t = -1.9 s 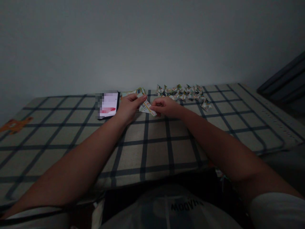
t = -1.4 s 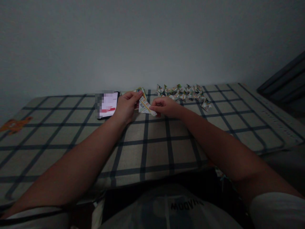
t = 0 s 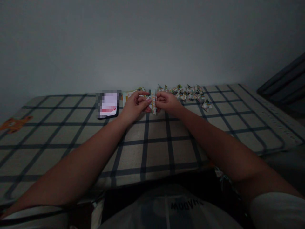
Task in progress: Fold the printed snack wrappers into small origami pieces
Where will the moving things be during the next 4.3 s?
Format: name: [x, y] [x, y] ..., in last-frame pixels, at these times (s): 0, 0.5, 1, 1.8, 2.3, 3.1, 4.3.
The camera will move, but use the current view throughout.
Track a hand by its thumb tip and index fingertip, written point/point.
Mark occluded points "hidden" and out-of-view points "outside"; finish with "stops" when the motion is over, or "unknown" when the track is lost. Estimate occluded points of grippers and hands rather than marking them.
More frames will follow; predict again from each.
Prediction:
left hand: [154, 102]/[150, 96] [157, 107]/[157, 102] [153, 105]/[151, 91] [151, 98]/[148, 100] [151, 100]/[148, 105] [149, 98]/[148, 100] [153, 101]/[150, 96]
right hand: [153, 104]/[155, 102] [152, 107]/[154, 102] [156, 101]/[152, 100] [151, 103]/[154, 104] [151, 102]/[155, 104] [152, 105]/[156, 106] [155, 96]/[156, 94]

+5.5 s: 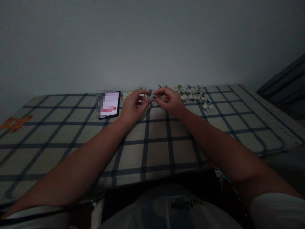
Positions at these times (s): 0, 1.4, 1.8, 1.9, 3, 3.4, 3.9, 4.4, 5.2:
left hand: [152, 101]/[150, 94] [147, 101]/[145, 105] [152, 101]/[150, 100] [151, 100]/[149, 101] [151, 97]/[151, 98] [150, 101]/[152, 97] [148, 100]/[150, 95] [148, 96]/[149, 98] [152, 103]/[150, 103]
right hand: [156, 100]/[154, 95] [155, 107]/[150, 105] [154, 101]/[153, 99] [154, 101]/[153, 98] [154, 96]/[155, 97] [156, 97]/[155, 95] [156, 98]/[152, 95] [157, 102]/[148, 100] [152, 104]/[154, 106]

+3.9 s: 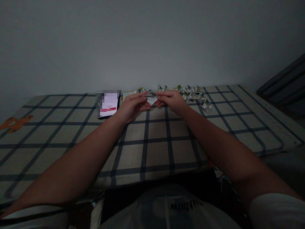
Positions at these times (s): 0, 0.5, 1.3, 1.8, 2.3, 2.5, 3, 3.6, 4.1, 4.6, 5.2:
folded printed paper wrapper: [152, 99] [149, 101] [150, 104] [151, 106] [152, 106] [152, 106] [153, 107] [151, 104] [152, 96] stops
left hand: [147, 100]/[149, 95] [148, 97]/[149, 98] [152, 103]/[150, 103] [150, 101]/[148, 103] [150, 102]/[149, 104] [151, 101]/[150, 104] [152, 102]/[152, 104] [148, 100]/[149, 100] [151, 99]/[147, 88] [149, 98]/[147, 97] [150, 99]/[146, 88]
right hand: [156, 98]/[152, 95] [157, 102]/[148, 100] [152, 104]/[154, 106] [153, 101]/[155, 103] [153, 102]/[153, 104] [152, 103]/[153, 104] [153, 102]/[155, 105] [152, 101]/[153, 100] [155, 95]/[155, 94] [155, 96]/[156, 97] [155, 96]/[153, 91]

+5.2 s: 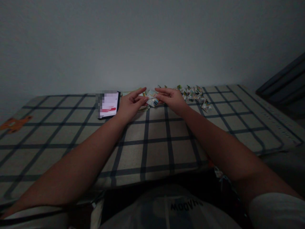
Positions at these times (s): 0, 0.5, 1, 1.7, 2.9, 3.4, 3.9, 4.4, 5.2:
folded printed paper wrapper: [152, 99] [151, 103] [152, 103] [152, 108] [155, 98] [156, 102] [154, 104] [153, 105] [151, 101]
left hand: [150, 99]/[146, 89] [152, 101]/[151, 102] [153, 102]/[151, 102] [153, 102]/[150, 106] [153, 103]/[149, 105] [154, 106]/[150, 108] [153, 102]/[148, 107] [150, 99]/[146, 108] [152, 99]/[145, 105]
right hand: [155, 97]/[153, 91] [153, 101]/[151, 98] [152, 101]/[152, 100] [152, 104]/[153, 104] [151, 101]/[158, 103] [154, 102]/[156, 104] [151, 105]/[152, 106] [150, 106]/[150, 106] [151, 105]/[158, 108]

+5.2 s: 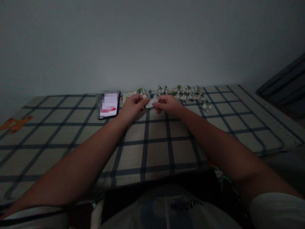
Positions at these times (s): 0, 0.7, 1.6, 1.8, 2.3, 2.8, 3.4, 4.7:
left hand: [152, 99]/[145, 105] [150, 96]/[149, 103] [151, 98]/[148, 109] [151, 99]/[150, 100] [150, 101]/[150, 96] [150, 100]/[147, 90] [151, 101]/[151, 95] [153, 103]/[152, 103]
right hand: [151, 105]/[158, 108] [151, 102]/[157, 109] [151, 98]/[156, 102] [152, 98]/[155, 98] [154, 104]/[152, 102] [151, 109]/[150, 106] [152, 101]/[153, 102] [154, 102]/[153, 102]

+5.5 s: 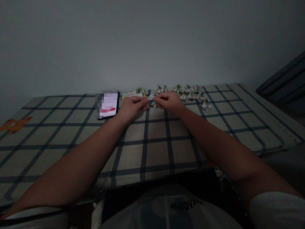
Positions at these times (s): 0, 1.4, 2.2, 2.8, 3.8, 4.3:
folded printed paper wrapper: [152, 101] [154, 104] [155, 107] [155, 107] [150, 99] [150, 97]
left hand: [151, 99]/[149, 101] [154, 104]/[152, 105] [156, 108]/[153, 109] [157, 107]/[154, 106] [151, 98]/[147, 100] [149, 97]/[146, 98]
right hand: [152, 99]/[155, 103] [154, 97]/[160, 102] [156, 98]/[161, 105] [154, 97]/[162, 105] [152, 102]/[155, 106] [152, 101]/[156, 108]

